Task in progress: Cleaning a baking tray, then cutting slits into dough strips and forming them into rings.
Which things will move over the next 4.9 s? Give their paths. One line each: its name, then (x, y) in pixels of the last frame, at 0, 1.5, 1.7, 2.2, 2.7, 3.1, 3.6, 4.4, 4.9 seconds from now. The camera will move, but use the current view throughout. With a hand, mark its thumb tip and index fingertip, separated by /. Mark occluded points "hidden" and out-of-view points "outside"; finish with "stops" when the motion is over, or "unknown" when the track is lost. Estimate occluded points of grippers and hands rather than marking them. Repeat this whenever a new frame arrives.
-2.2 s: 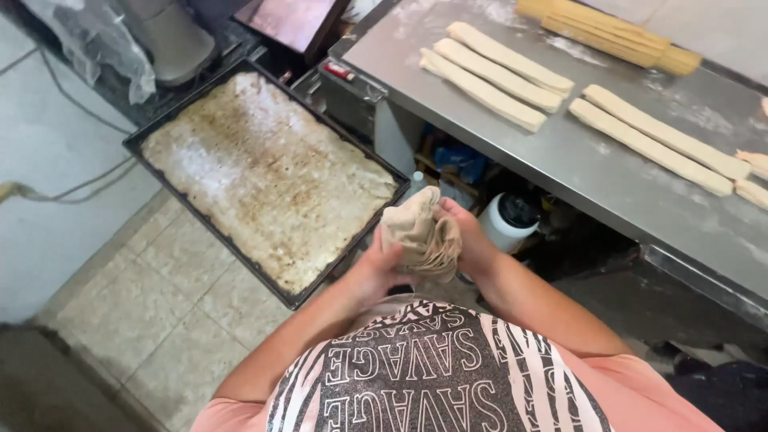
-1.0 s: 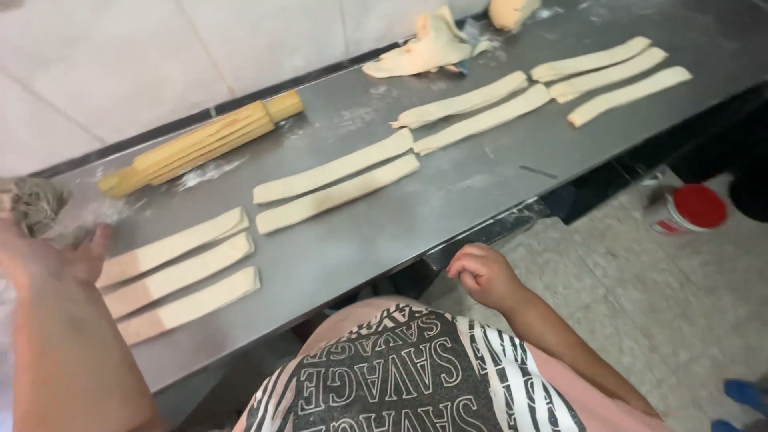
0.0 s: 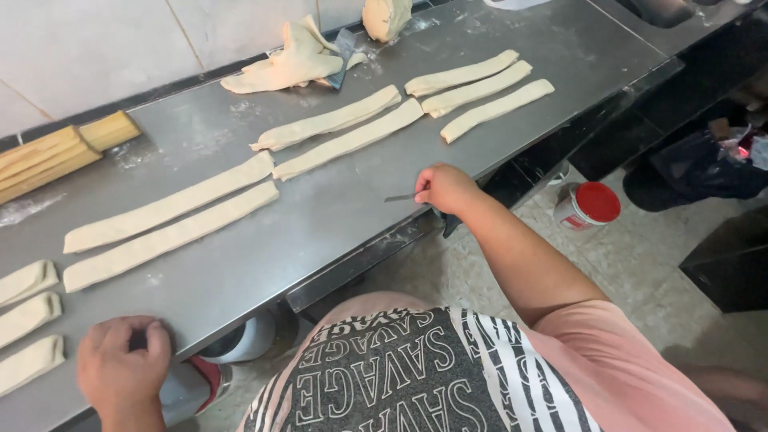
thin metal blade: (402, 197) (494, 101) (492, 97) (521, 72) (507, 89) (527, 78) (534, 85) (563, 77) (587, 58)
left hand: (149, 328)/(151, 323) (270, 256)/(274, 256) (272, 254)/(278, 253) (267, 257)/(269, 258) (267, 257)/(269, 259) (268, 259)/(271, 259) (266, 257)/(268, 260) (263, 256)/(263, 260) (254, 261)/(254, 263)
right hand: (416, 198)/(419, 196) (471, 153)/(461, 138) (472, 155)/(460, 143) (478, 146)/(472, 126) (471, 153)/(462, 140) (484, 143)/(475, 130) (485, 145)/(477, 136) (503, 140)/(494, 133) (520, 129)/(507, 124)

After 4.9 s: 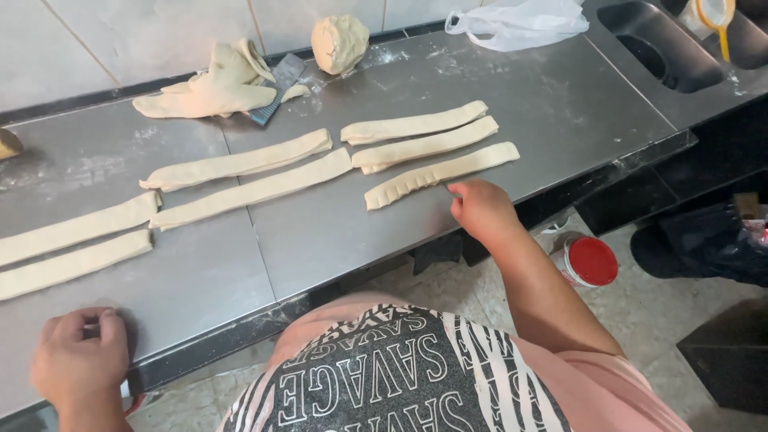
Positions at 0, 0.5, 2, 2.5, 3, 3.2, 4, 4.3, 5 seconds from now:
thin metal blade: (444, 185) (458, 174) (496, 163) (504, 172) (521, 180) (476, 203) (474, 217) (474, 217) hidden
short folded dough strip: (442, 172) (442, 172) (442, 172) (442, 172) (442, 172) (442, 172) (450, 176) (456, 177) (179, 407)
right hand: (459, 201)/(451, 190) (472, 195)/(465, 181) (508, 183)/(502, 171) (520, 186)/(511, 175) (541, 190)/(526, 182) (501, 199)/(490, 200) (497, 162)/(513, 155) (502, 165)/(520, 153) (278, 270)/(284, 248)

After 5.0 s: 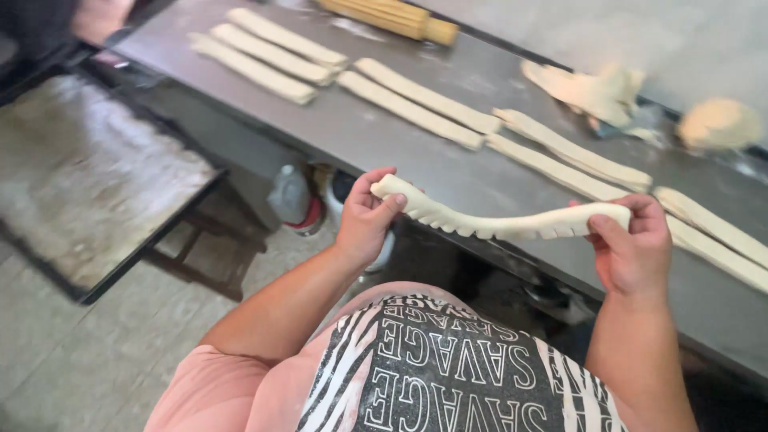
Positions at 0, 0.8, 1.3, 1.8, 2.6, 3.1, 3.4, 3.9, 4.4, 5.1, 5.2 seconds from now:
short folded dough strip: (498, 227) (110, 210) (7, 262) (48, 262) (23, 254) (30, 253) (2, 226) (2, 226) hidden hidden hidden
left hand: (402, 195)/(392, 171) (93, 267)/(74, 266) outside (66, 226)/(70, 222) (66, 222)/(61, 212) (48, 260)/(61, 276) (40, 257)/(43, 276) (84, 195)/(79, 178) (253, 160)/(258, 157) (319, 138)/(324, 136) (322, 139)/(324, 138)
right hand: (593, 215)/(620, 206) (163, 165)/(163, 143) (67, 221)/(69, 205) (89, 209)/(100, 206) (85, 230)/(80, 225) (83, 233)/(80, 224) (88, 209)/(90, 197) (356, 141)/(359, 136) (625, 301)/(636, 302) (741, 340)/(721, 361) (734, 341)/(726, 356)

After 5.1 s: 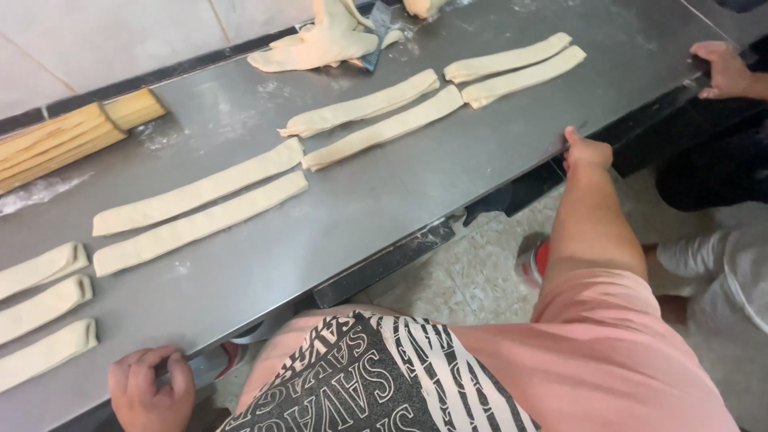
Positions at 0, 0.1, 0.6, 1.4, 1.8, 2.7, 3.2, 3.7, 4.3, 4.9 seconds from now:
thin metal blade: (576, 131) (580, 130) (505, 99) (169, 320) (152, 321) (105, 285) (132, 284) (142, 286) (161, 284) (184, 257)
left hand: (167, 354)/(169, 350) (170, 352)/(172, 349) (169, 351)/(159, 344) (167, 337)/(177, 338) (150, 358)/(161, 358) (75, 288)/(95, 270) (88, 291)/(94, 280) (94, 291)/(98, 275) (87, 295)/(105, 272) (85, 296)/(102, 274)
right hand: (569, 126)/(572, 147) (567, 130)/(572, 143) (497, 124)/(506, 125) (169, 345)/(174, 323) (162, 332)/(172, 335) (121, 303)/(122, 278) (147, 302)/(147, 282) (155, 301)/(154, 284) (175, 296)/(177, 280) (196, 272)/(197, 256)

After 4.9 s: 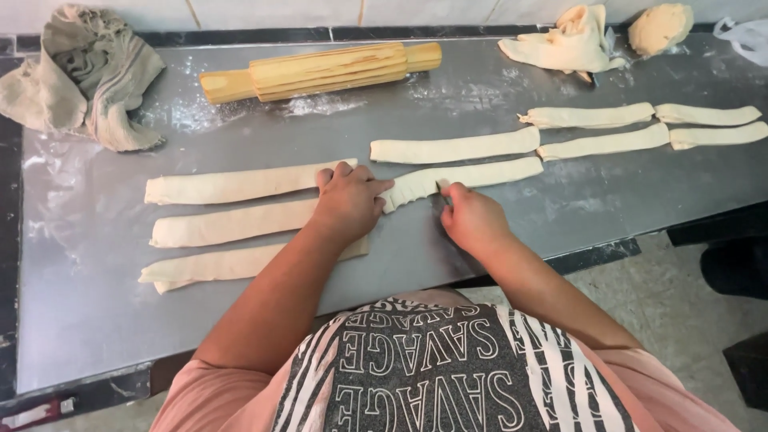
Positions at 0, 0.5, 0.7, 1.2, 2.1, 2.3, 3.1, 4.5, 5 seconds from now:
thin metal blade: (443, 194) (455, 202) (468, 183) (475, 195) (508, 191) (503, 189) (525, 193) (537, 197) (541, 231)
right hand: (451, 211)/(450, 197) (464, 218)/(464, 204) (474, 207)/(476, 193) (482, 214)/(482, 200) (509, 210)/(510, 197) (508, 209)/(509, 196) (528, 209)/(527, 196) (539, 215)/(541, 204) (561, 240)/(556, 232)

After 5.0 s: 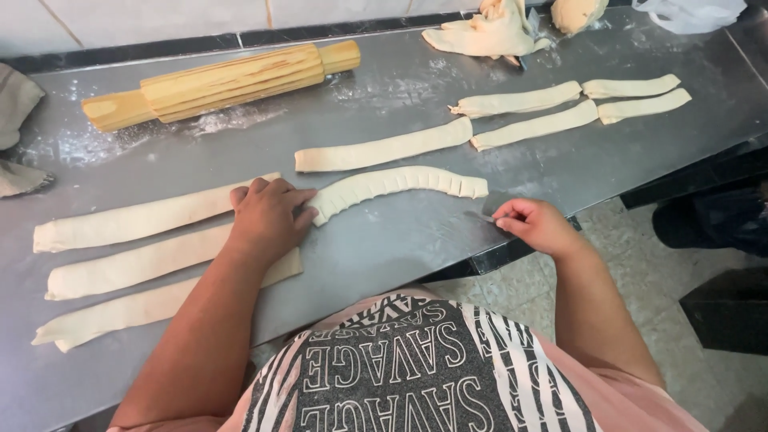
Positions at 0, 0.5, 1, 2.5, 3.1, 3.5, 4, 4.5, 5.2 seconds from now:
thin metal blade: (481, 217) (508, 192) (519, 189) stops
long folded dough strip: (398, 179) (400, 182) (415, 175) outside outside outside outside outside outside
left hand: (309, 214)/(311, 196) (323, 221)/(305, 205) (363, 204)/(347, 191) outside outside outside outside outside outside
right hand: (502, 224)/(497, 216) (522, 190)/(524, 185) (460, 204)/(478, 182) outside/(200, 424) (182, 430)/(169, 418) outside outside outside (404, 290)/(409, 293)

